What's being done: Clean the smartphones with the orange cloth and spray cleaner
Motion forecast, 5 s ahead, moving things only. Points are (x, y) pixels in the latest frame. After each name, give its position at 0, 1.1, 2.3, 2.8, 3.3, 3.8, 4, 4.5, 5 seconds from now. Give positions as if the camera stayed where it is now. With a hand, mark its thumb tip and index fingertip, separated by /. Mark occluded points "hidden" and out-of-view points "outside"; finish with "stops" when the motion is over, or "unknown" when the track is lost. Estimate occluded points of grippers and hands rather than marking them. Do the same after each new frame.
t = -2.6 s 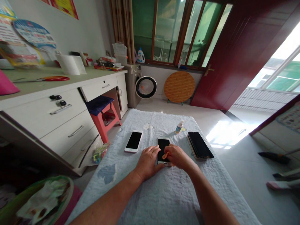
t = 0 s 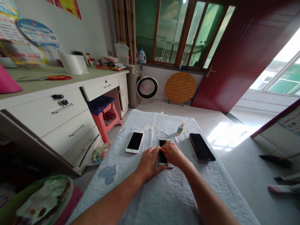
orange cloth: (161, 148) (162, 138) (167, 160) (166, 163) (163, 161) (171, 163) (169, 163) (169, 159) (172, 165)
right hand: (163, 150)/(162, 155) (163, 138)/(163, 139) (165, 161)/(166, 165) (164, 166)/(165, 169) (163, 162)/(163, 165) (172, 164)/(169, 167) (170, 166)/(168, 167) (171, 159)/(167, 160) (173, 168)/(168, 170)

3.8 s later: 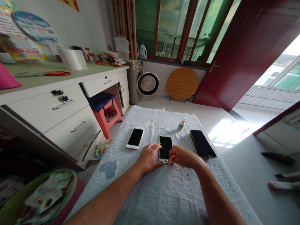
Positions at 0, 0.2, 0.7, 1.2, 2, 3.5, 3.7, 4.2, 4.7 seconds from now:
orange cloth: (171, 159) (169, 159) (169, 155) (172, 161) (171, 156) (169, 150) (169, 144) (168, 135) (159, 131)
right hand: (172, 160)/(169, 163) (170, 162)/(168, 163) (171, 155)/(167, 156) (173, 164)/(168, 166) (171, 157)/(170, 158) (168, 150)/(168, 152) (168, 144)/(169, 145) (169, 134)/(168, 136) (160, 132)/(158, 133)

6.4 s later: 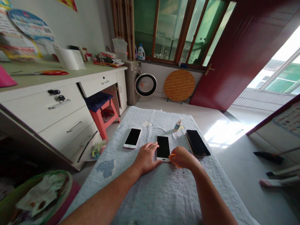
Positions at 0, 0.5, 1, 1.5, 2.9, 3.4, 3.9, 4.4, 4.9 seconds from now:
pink smartphone with white front: (163, 148) (163, 148) (163, 148) (161, 147) (161, 146) (161, 145) (160, 143) stops
orange cloth: (172, 158) (173, 158) (174, 160) (174, 159) (170, 158) (169, 157) (168, 154) stops
left hand: (160, 162)/(160, 147) (160, 162)/(160, 147) (161, 162)/(159, 147) (160, 161)/(159, 147) (159, 158)/(160, 147) (161, 156)/(162, 148) (156, 150)/(159, 149) (153, 147)/(154, 141) (154, 149)/(156, 141)
right hand: (173, 158)/(174, 164) (174, 156)/(171, 153) (174, 157)/(171, 155) (172, 155)/(169, 153) (167, 154)/(166, 150) (166, 152)/(165, 149) (166, 150)/(165, 148) (165, 150)/(165, 149) (164, 147)/(166, 148)

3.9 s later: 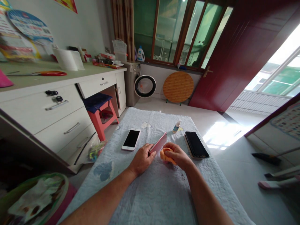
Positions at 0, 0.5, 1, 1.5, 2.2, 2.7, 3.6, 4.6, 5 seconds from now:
orange cloth: (167, 156) (166, 157) (166, 155) (159, 153) (160, 155) (160, 154) (163, 150) (163, 142) (160, 138)
left hand: (155, 152)/(158, 151) (151, 150)/(153, 143) (152, 151)/(154, 143) (155, 153)/(156, 146) (157, 159)/(157, 148) (160, 163)/(159, 155) stops
right hand: (165, 152)/(164, 151) (164, 153)/(164, 151) (163, 149)/(164, 150) (160, 155)/(158, 154) (160, 158)/(157, 157) (160, 154)/(156, 156) (162, 150)/(161, 151) (165, 141)/(164, 143) (162, 137)/(161, 139)

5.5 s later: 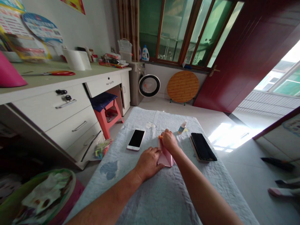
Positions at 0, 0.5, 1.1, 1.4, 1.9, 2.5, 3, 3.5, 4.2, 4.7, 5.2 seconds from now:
orange cloth: (161, 137) (168, 139) (159, 138) (159, 142) (159, 140) (164, 137) (170, 139) (172, 151) (174, 166) (169, 160) (166, 140)
right hand: (163, 137)/(162, 139) (170, 137)/(169, 140) (160, 138)/(159, 139) (159, 142)/(158, 145) (159, 140)/(157, 142) (166, 137)/(164, 139) (171, 137)/(171, 141) (173, 150)/(172, 154) (175, 166)/(172, 168) (167, 157)/(167, 161) (167, 138)/(165, 141)

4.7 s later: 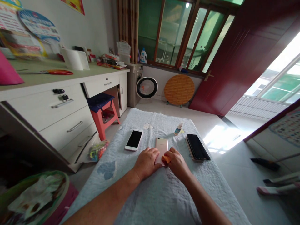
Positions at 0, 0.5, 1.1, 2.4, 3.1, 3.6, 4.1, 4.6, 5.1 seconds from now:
orange cloth: (166, 159) (162, 140) (157, 138) (157, 147) (161, 137) (161, 146) (164, 150) (160, 137) (168, 142)
left hand: (163, 164)/(160, 158) (162, 166)/(160, 156) (163, 166)/(160, 156) (162, 164)/(157, 140) (162, 165)/(160, 153) (163, 165)/(161, 150) (162, 165)/(161, 152) stops
right hand: (164, 157)/(164, 161) (164, 139)/(162, 142) (158, 138)/(156, 140) (155, 147)/(155, 150) (163, 138)/(161, 139) (162, 146)/(160, 147) (165, 151)/(161, 151) (162, 138)/(160, 139) (170, 143)/(167, 143)

